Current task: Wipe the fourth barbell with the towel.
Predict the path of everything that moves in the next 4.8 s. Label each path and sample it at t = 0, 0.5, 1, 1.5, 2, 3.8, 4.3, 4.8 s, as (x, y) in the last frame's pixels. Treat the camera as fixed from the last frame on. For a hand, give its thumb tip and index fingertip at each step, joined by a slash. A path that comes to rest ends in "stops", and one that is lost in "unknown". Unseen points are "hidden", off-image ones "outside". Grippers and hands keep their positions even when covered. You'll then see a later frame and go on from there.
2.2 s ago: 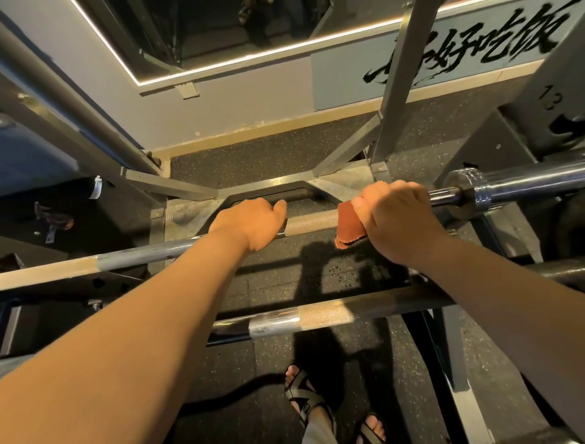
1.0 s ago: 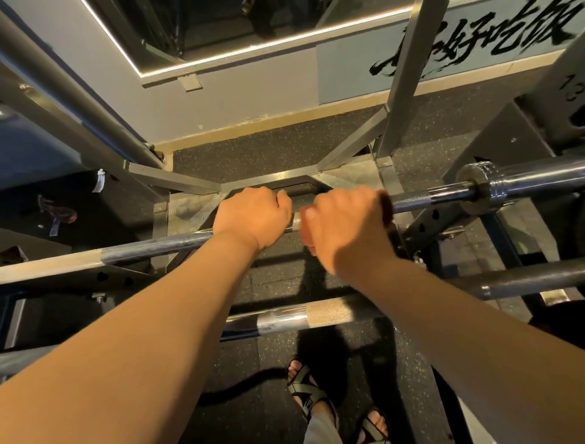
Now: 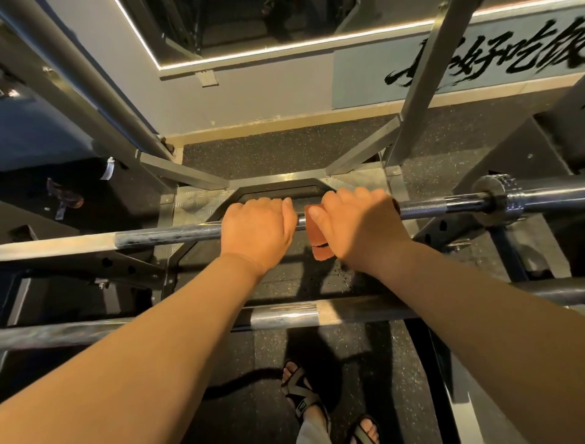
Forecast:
reddish-brown towel: (326, 229) (326, 225) (352, 221) (377, 223) (357, 222) (433, 210) (455, 242) (529, 178)
left hand: (288, 198)/(275, 222) (285, 197)/(278, 224) (284, 198)/(277, 222) (283, 199)/(276, 224) (284, 199)/(275, 222) (404, 186)/(389, 216) (396, 184)/(385, 212) (397, 183)/(381, 212)
right hand: (320, 228)/(336, 218) (316, 217)/(319, 200) (357, 217)/(363, 208) (387, 203)/(390, 212) (349, 210)/(363, 211) (427, 214)/(429, 208) (473, 222)/(464, 219) (504, 209)/(493, 202)

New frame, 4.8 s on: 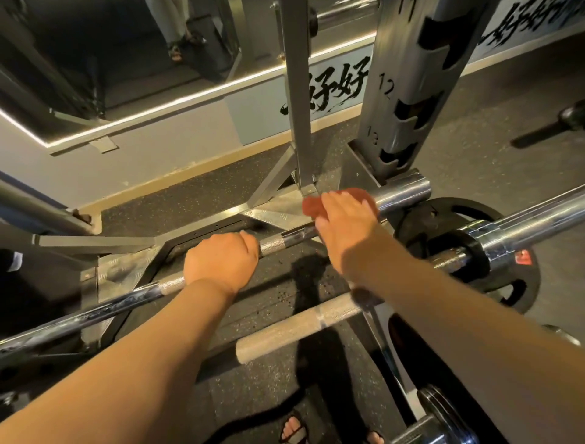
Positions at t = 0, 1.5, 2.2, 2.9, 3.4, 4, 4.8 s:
reddish-brown towel: (338, 201) (293, 234) (301, 228) (297, 220) (297, 225) (336, 182) (309, 219)
right hand: (326, 232)/(323, 226) (278, 253)/(281, 215) (280, 246)/(293, 211) (268, 230)/(267, 226) (282, 268)/(268, 214) (349, 162)/(343, 163) (281, 246)/(264, 214)

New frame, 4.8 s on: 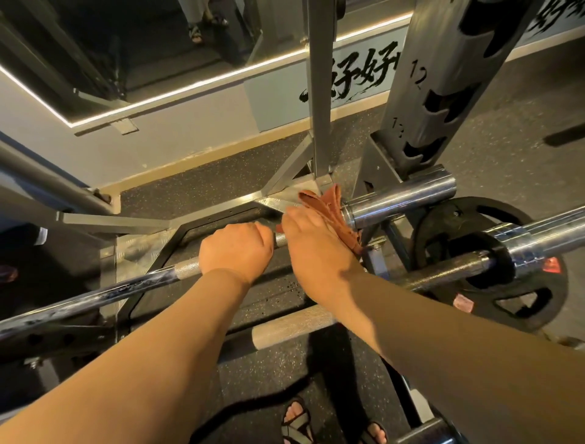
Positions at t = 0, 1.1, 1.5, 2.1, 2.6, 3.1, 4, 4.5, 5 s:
reddish-brown towel: (326, 212) (324, 207) (305, 217) (307, 217) (293, 217) (294, 223) (364, 192) (367, 187) (378, 187)
left hand: (258, 220)/(254, 248) (259, 221)/(255, 244) (261, 217)/(254, 248) (260, 219)/(255, 248) (259, 220)/(253, 248) (259, 220)/(256, 246) (255, 223)/(254, 243) (312, 211)/(312, 226) (312, 211)/(316, 229)
right hand: (296, 238)/(281, 204) (305, 241)/(288, 199) (287, 231)/(273, 213) (292, 243)/(275, 218) (292, 239)/(279, 216) (278, 248)/(265, 211) (338, 232)/(335, 215) (350, 214)/(351, 214) (372, 222)/(354, 193)

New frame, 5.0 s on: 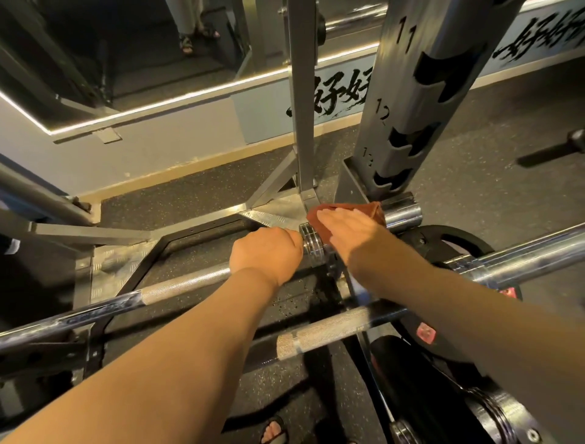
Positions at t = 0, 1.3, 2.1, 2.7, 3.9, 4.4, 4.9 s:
reddish-brown towel: (347, 214) (342, 215) (381, 205) (400, 203) (344, 226) (337, 219) (340, 221)
right hand: (341, 248)/(326, 219) (328, 240)/(316, 219) (365, 221)/(361, 202) (382, 232)/(373, 201) (323, 250)/(325, 202) (334, 245)/(314, 213) (330, 246)/(313, 210)

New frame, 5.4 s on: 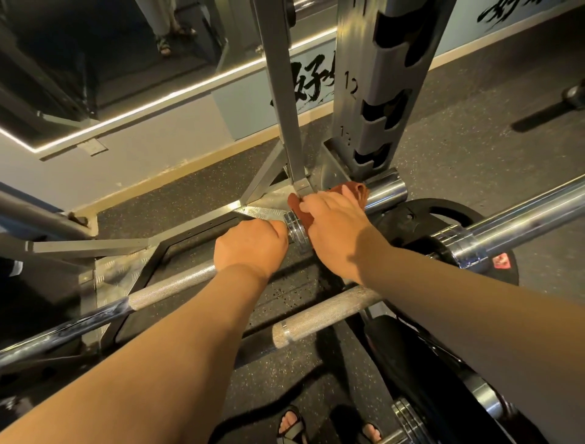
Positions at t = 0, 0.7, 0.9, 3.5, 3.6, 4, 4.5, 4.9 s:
reddish-brown towel: (329, 200) (331, 194) (357, 185) hidden (357, 209) (322, 205) (322, 206) (314, 202)
right hand: (315, 222)/(299, 203) (322, 234)/(302, 203) (365, 193)/(360, 180) unknown

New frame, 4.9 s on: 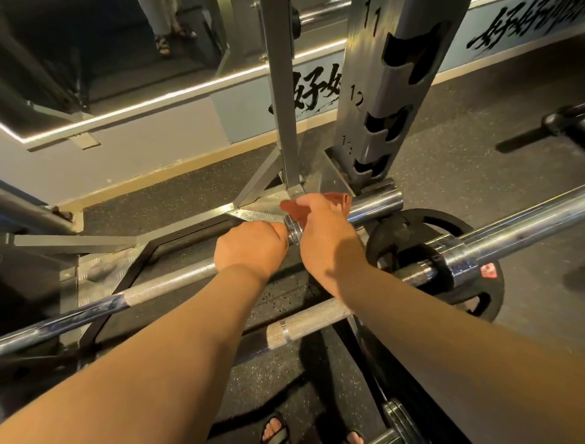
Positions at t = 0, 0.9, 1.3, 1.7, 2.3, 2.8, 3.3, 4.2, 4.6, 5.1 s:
reddish-brown towel: (315, 206) (273, 213) (261, 230) (265, 228) (225, 248) (224, 250) (250, 239) (198, 261) (200, 271) (204, 276)
left hand: (272, 221)/(269, 246) (156, 261)/(158, 286) (165, 260)/(160, 285) (161, 263)/(160, 284) (164, 259)/(159, 287) stops
right hand: (309, 225)/(297, 195) (283, 204)/(292, 211) (249, 257)/(253, 248) (246, 259)/(243, 233) (199, 274)/(193, 244) (202, 277)/(195, 236) (221, 257)/(248, 232) (185, 277)/(180, 258) (191, 242)/(221, 262) (194, 256)/(207, 254)

